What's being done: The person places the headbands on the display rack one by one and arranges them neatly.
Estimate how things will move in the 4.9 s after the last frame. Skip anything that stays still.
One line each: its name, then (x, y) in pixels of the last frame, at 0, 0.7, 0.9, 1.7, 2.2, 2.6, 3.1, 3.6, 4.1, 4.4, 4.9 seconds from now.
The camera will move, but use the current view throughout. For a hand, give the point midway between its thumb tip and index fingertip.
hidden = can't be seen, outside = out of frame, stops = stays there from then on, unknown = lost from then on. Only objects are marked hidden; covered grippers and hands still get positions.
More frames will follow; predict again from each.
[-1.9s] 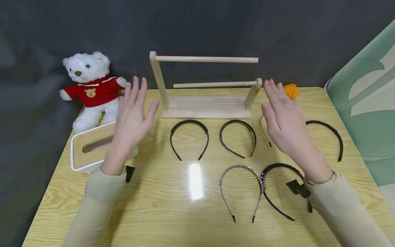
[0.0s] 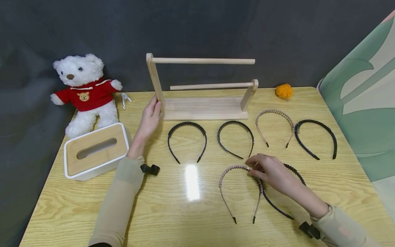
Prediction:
pink beaded headband: (239, 167) (240, 166) (240, 167) (242, 165) (248, 154) (249, 150) (251, 144) (257, 130) (264, 115) (269, 107) (272, 94)
right hand: (250, 169) (251, 170) (251, 170) (254, 170) (262, 159) (263, 156) (264, 152) (271, 140) (278, 129) (281, 122) (281, 109)

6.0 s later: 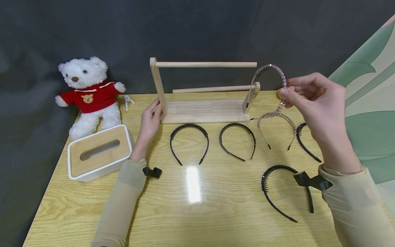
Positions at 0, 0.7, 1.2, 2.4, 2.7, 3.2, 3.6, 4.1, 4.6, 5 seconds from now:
pink beaded headband: (280, 71) (282, 58) (275, 52) (244, 48) (237, 49) (226, 48) (211, 50) (194, 52) (183, 57) (173, 57)
right hand: (289, 89) (289, 75) (283, 69) (252, 64) (245, 65) (233, 63) (218, 65) (201, 66) (189, 69) (179, 68)

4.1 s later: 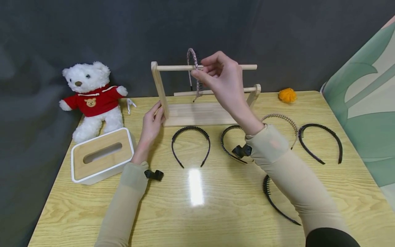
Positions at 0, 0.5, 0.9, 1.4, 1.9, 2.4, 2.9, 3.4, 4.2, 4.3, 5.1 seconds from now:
pink beaded headband: (194, 56) (183, 60) (173, 60) (165, 63) (163, 64) (163, 66) (167, 75) stops
right hand: (201, 69) (190, 71) (179, 71) (171, 71) (169, 72) (170, 73) (179, 73) (208, 82) (254, 110) (260, 115) (285, 155)

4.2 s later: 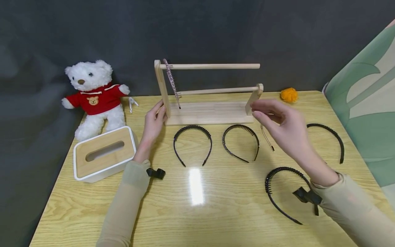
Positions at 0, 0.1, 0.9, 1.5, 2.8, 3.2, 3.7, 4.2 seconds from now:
dark toothed headband: (287, 169) (287, 169) (287, 169) (287, 169) (289, 169) (289, 167) (291, 165) (292, 156)
right hand: (257, 109) (263, 114) (287, 155) (292, 168) (294, 170) (297, 169) (300, 166) (301, 158)

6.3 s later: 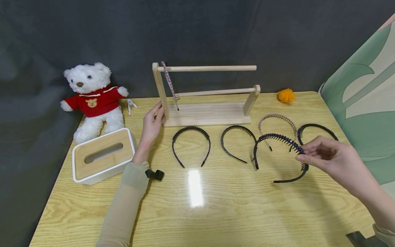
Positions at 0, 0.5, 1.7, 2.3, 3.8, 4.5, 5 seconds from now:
dark toothed headband: (289, 141) (293, 129) (295, 98) (293, 85) (282, 65) (275, 58) (264, 54)
right hand: (305, 155) (306, 145) (306, 114) (302, 101) (289, 81) (282, 75) (271, 71)

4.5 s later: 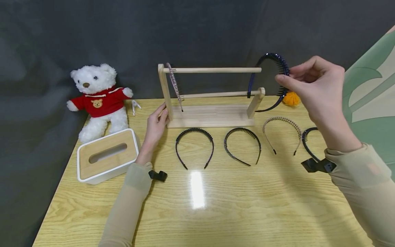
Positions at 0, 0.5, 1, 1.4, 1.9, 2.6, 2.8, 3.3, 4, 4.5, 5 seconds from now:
dark toothed headband: (281, 60) (269, 57) (256, 56) (247, 55) (232, 56) (217, 59) (213, 58) (198, 63) (190, 67) (190, 71) (191, 74)
right hand: (288, 77) (277, 73) (262, 72) (254, 72) (237, 73) (222, 75) (218, 76) (203, 76) (194, 79) (194, 77) (205, 73)

